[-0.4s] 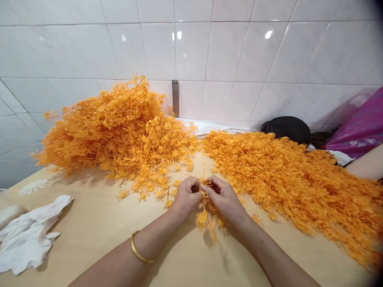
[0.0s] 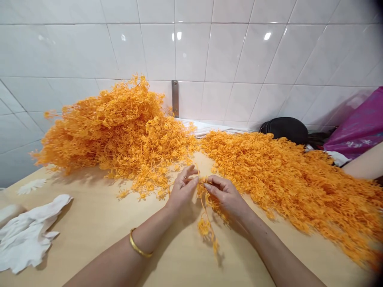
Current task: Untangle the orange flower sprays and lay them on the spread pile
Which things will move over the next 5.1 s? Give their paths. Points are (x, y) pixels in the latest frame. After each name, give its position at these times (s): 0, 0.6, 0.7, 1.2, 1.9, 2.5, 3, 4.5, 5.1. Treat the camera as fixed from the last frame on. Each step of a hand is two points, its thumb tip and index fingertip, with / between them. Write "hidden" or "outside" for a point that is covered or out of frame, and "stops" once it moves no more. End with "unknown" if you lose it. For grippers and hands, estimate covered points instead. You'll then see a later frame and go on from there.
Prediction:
orange plastic flower spray: (209, 210) (217, 209) (217, 209) (214, 213) (219, 208) (216, 211) (221, 208) (212, 202) (213, 197)
left hand: (201, 179)/(197, 169) (210, 190)/(209, 190) (210, 189)/(208, 192) (203, 195)/(208, 196) (208, 187)/(206, 185) (214, 193)/(206, 199) (211, 190)/(206, 198) (203, 184)/(208, 181) (209, 185)/(202, 197)
right hand: (206, 184)/(204, 188) (206, 181)/(202, 181) (204, 182)/(200, 181) (205, 182)/(205, 187) (212, 184)/(212, 181) (206, 186)/(207, 193) (233, 167)/(231, 162) (213, 183)/(205, 181) (214, 177)/(210, 176)

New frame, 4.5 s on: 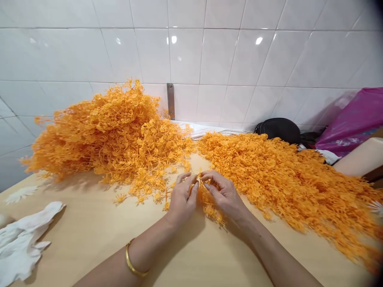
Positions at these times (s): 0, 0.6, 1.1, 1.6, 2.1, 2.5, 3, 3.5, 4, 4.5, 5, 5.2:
left hand: (199, 186)/(204, 183) (205, 187)/(198, 200) (206, 189)/(202, 195) (204, 195)/(198, 200) (203, 190)/(199, 195) (205, 192)/(198, 198) (203, 193)/(196, 201) (202, 192)/(195, 200) (200, 194)/(194, 202) (203, 193)/(198, 201) (203, 200)/(198, 207) (205, 199)/(199, 208)
right hand: (209, 185)/(201, 183) (209, 178)/(206, 177) (210, 178)/(205, 175) (230, 165)/(231, 169) (202, 184)/(205, 190) (215, 172)/(218, 181) (202, 182)/(205, 183) (208, 178)/(215, 187) (234, 163)/(235, 168) (214, 173)/(211, 171) (219, 169)/(221, 178) (240, 161)/(241, 166)

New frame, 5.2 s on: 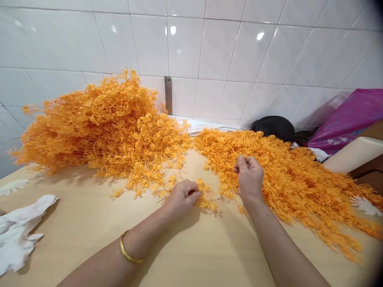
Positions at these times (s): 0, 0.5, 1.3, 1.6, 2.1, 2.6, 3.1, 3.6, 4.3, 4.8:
orange plastic flower spray: (203, 196) (190, 196) (187, 185) (190, 196) (190, 196) (203, 199) (204, 192) (196, 203) (170, 225) (161, 223)
left hand: (200, 193)/(194, 201) (184, 164)/(183, 169) (141, 185)/(143, 185) (143, 215)/(148, 210) (157, 235)/(160, 219) (186, 196)/(190, 199) (182, 182)/(185, 181) (185, 192)/(189, 195) (184, 252)/(172, 275) (156, 264)/(142, 284)
right hand: (235, 157)/(236, 161) (194, 187)/(192, 184) (202, 186)/(200, 191) (204, 197)/(197, 194) (188, 216)/(188, 226) (192, 230)/(190, 236) (205, 279)/outside (265, 233)/(263, 220) (246, 229)/(242, 217) (266, 220)/(256, 210)

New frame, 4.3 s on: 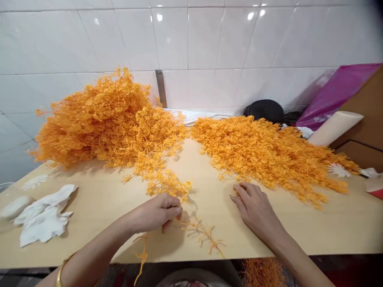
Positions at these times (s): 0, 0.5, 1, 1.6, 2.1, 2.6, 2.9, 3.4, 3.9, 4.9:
orange plastic flower spray: (172, 190) (166, 191) (167, 194) (191, 216) (185, 212) (191, 204) (202, 199) (196, 201) (198, 198) (201, 198)
left hand: (185, 210)/(177, 224) (165, 221)/(156, 233) (162, 191)/(148, 209) (167, 203)/(165, 213) (167, 188)/(170, 182) (180, 199)/(182, 181) (165, 198)/(168, 206) (176, 198)/(182, 193) (169, 187)/(171, 194) (183, 185)/(184, 194)
right hand: (236, 196)/(234, 188) (251, 187)/(244, 181) (260, 201)/(256, 201) (230, 196)/(226, 193) (205, 219)/(200, 207) (204, 214)/(202, 205) (214, 209)/(214, 200) (214, 210)/(212, 205) (215, 207)/(212, 204) (219, 204)/(217, 206)

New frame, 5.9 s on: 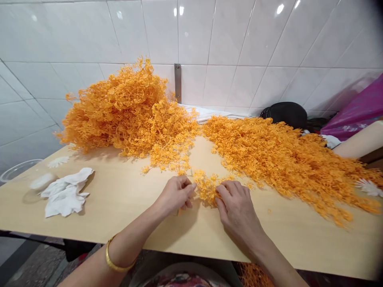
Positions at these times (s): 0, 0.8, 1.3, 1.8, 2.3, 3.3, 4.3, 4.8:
orange plastic flower spray: (207, 189) (208, 198) (201, 196) (210, 200) (222, 202) (218, 188) (206, 182) (214, 185)
left hand: (199, 184)/(193, 192) (203, 192)/(203, 191) unknown
right hand: (221, 196)/(217, 197) (220, 193)/(215, 182) (228, 190)/(221, 181) (203, 238)/(190, 231) (243, 233)/(237, 224) (225, 157)/(218, 171) (214, 150)/(217, 158) (209, 156)/(208, 155)

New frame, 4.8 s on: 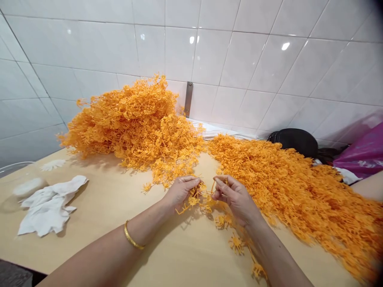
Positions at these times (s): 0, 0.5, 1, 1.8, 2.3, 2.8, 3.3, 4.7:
orange plastic flower spray: (219, 217) (218, 220) (222, 228) (216, 221) (220, 231) (217, 234) (218, 242) (211, 235)
left hand: (203, 180)/(203, 185) (208, 186)/(210, 193) (205, 184)/(206, 194) (194, 170)/(208, 179) (207, 188)/(201, 192) (207, 187)/(201, 195) (208, 194)/(199, 198) (208, 193)/(208, 193)
right hand: (217, 182)/(215, 179) (209, 185)/(214, 190) (238, 173)/(245, 173) (207, 188)/(209, 195) (212, 184)/(210, 188) (210, 195)/(206, 200) (209, 196)/(214, 204) (213, 185)/(217, 192)

